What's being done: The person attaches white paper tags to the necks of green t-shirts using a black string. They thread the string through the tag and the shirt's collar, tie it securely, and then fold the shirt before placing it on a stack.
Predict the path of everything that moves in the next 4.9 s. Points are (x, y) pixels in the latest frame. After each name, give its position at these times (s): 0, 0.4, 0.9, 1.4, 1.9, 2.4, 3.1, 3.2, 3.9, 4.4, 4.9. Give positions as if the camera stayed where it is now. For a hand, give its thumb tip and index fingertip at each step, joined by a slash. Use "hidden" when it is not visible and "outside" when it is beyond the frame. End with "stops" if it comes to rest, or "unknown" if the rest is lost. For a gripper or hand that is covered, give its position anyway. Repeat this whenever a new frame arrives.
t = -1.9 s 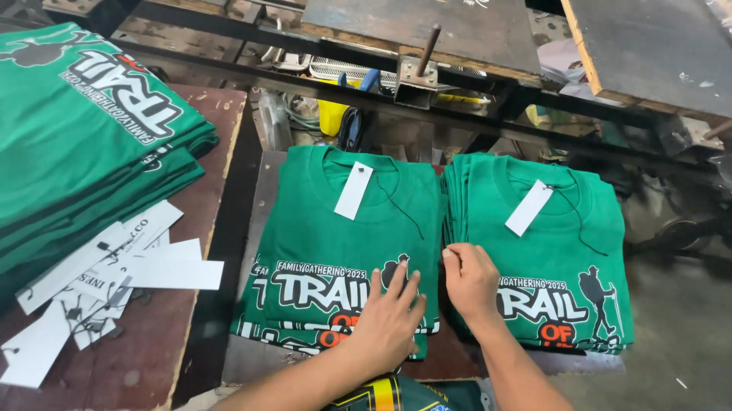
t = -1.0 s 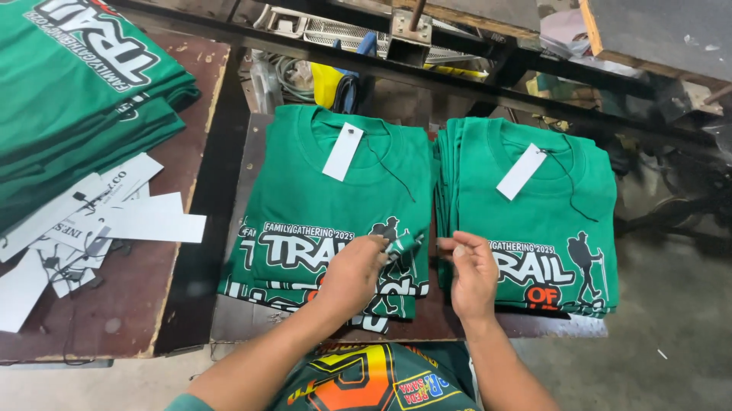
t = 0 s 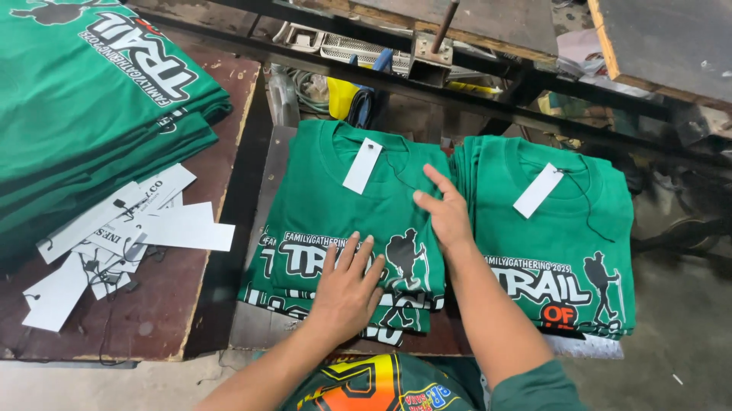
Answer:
green printed t-shirt: (360, 209) (360, 210) (362, 213) (446, 204) (588, 230) (628, 237) (587, 237) (601, 236) (599, 235) (528, 252) (528, 252)
white paper tag with black string: (363, 166) (363, 166) (363, 166) (383, 156) (546, 137) (555, 135) (556, 140) (534, 162) (547, 157) (534, 175) (534, 175)
left hand: (381, 288)/(382, 258) (394, 292)/(388, 253) (366, 274)/(378, 257) (400, 262)/(421, 243) (597, 315)/(605, 274) (501, 237)/(487, 199) (535, 141)/(534, 142) (528, 153)/(521, 145) (565, 192)/(557, 156) (448, 255)/(443, 209) (148, 209)/(149, 184)
right hand: (416, 194)/(426, 167) (408, 185)/(417, 161) (408, 188)/(414, 163) (441, 162)/(444, 132) (606, 215)/(617, 188) (613, 218)/(623, 192) (604, 221)/(610, 223) (607, 227)/(615, 234) (538, 213)/(568, 182) (542, 213)/(571, 185) (302, 252)/(289, 212)

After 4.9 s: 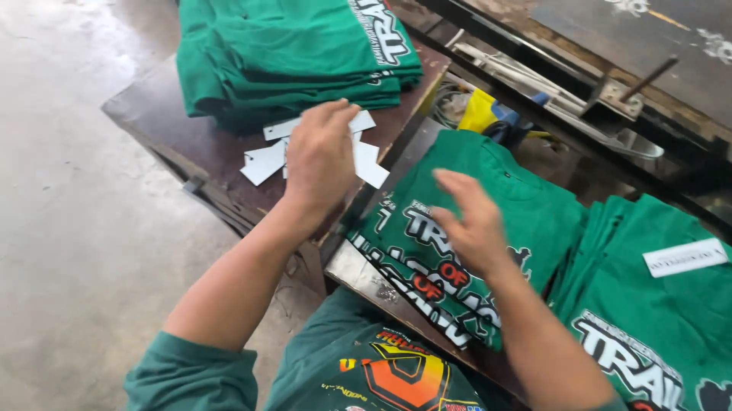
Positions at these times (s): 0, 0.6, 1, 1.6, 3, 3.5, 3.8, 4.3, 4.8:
white paper tag with black string: (368, 169) (379, 150) (377, 148) (406, 113) (483, 171) (477, 214) (479, 215) (434, 194) (431, 203)
left hand: (346, 126)/(357, 108) (333, 144)/(335, 114) (340, 131)/(341, 132) (363, 88)/(369, 91) (474, 171)/(472, 173) (515, 236)/(516, 236) (544, 244)/(554, 217) (507, 208)/(507, 203) (528, 187)/(530, 184)
right hand: (431, 211)/(436, 175) (407, 164)/(414, 148) (406, 158)/(409, 146) (435, 131)/(434, 121) (503, 220)/(499, 220) (537, 235)/(532, 235) (547, 225)/(547, 217) (546, 201)/(544, 196) (542, 178)/(547, 162)

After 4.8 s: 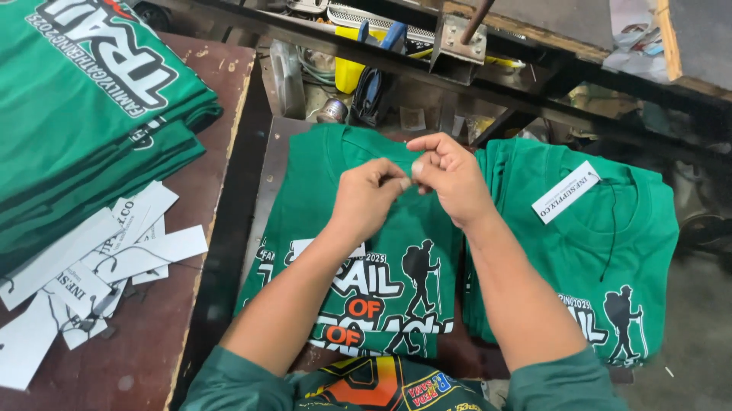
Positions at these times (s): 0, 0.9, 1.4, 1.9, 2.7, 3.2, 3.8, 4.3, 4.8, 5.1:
white paper tag with black string: (307, 248) (347, 238) stops
left hand: (403, 185)/(404, 180) (371, 159)/(368, 158) (379, 168)/(372, 168) (378, 168)/(372, 169) (380, 168)/(374, 172) (379, 170)/(372, 171) (379, 163)/(374, 169) (369, 154)/(370, 154) (374, 160)/(374, 161) (374, 158)/(374, 160)
right hand: (413, 170)/(411, 149) (385, 164)/(385, 159) (388, 156)/(391, 159) (386, 157)/(388, 161) (386, 154)/(388, 160) (384, 143)/(388, 152) (392, 164)/(391, 162) stops

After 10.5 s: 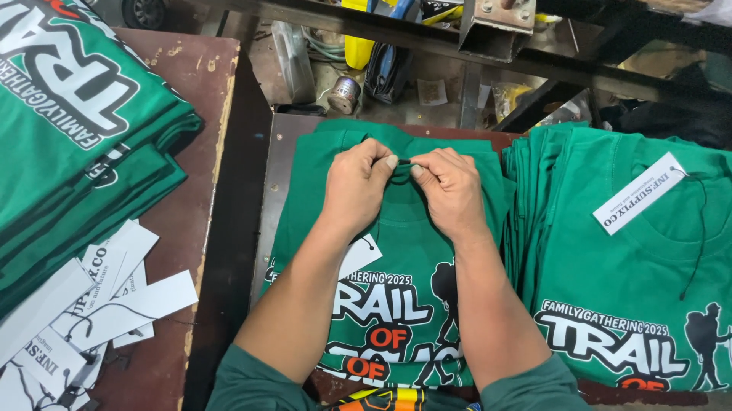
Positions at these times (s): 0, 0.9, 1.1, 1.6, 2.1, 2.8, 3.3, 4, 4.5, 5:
right hand: (412, 164)/(411, 169) (407, 169)/(404, 170) (422, 161)/(411, 161) (404, 170)/(408, 175) (410, 168)/(411, 175) (405, 170)/(408, 176) (412, 168)/(414, 170) (410, 164)/(415, 176) (451, 151)/(444, 159) (448, 159)/(441, 148)

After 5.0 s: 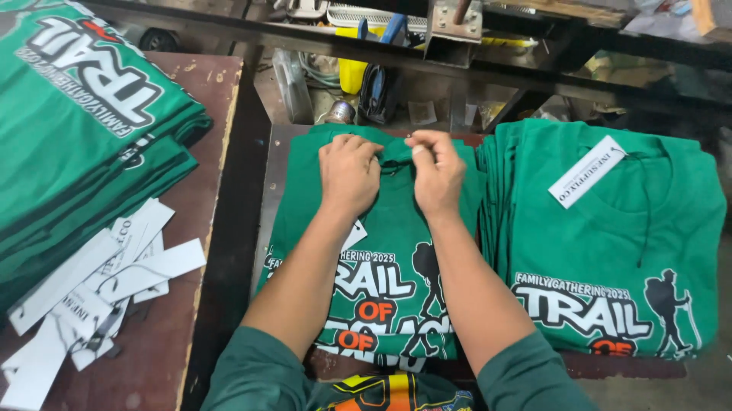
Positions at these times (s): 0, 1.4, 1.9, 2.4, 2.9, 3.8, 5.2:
white paper tag with black string: (353, 234) (400, 170) (400, 170) (396, 168) (359, 138) (356, 155) (357, 162)
left hand: (373, 160)/(381, 153) (373, 128)/(372, 118) (365, 125)/(362, 117) (429, 200)/(424, 192) (332, 134)/(325, 120) (412, 208)/(394, 170) (434, 299)/(421, 251)
right hand: (420, 148)/(412, 139) (470, 166)/(478, 174) (480, 168)/(482, 170) (474, 172)/(476, 171) (479, 170)/(478, 170) (421, 211)/(428, 173) (464, 295)/(465, 273)

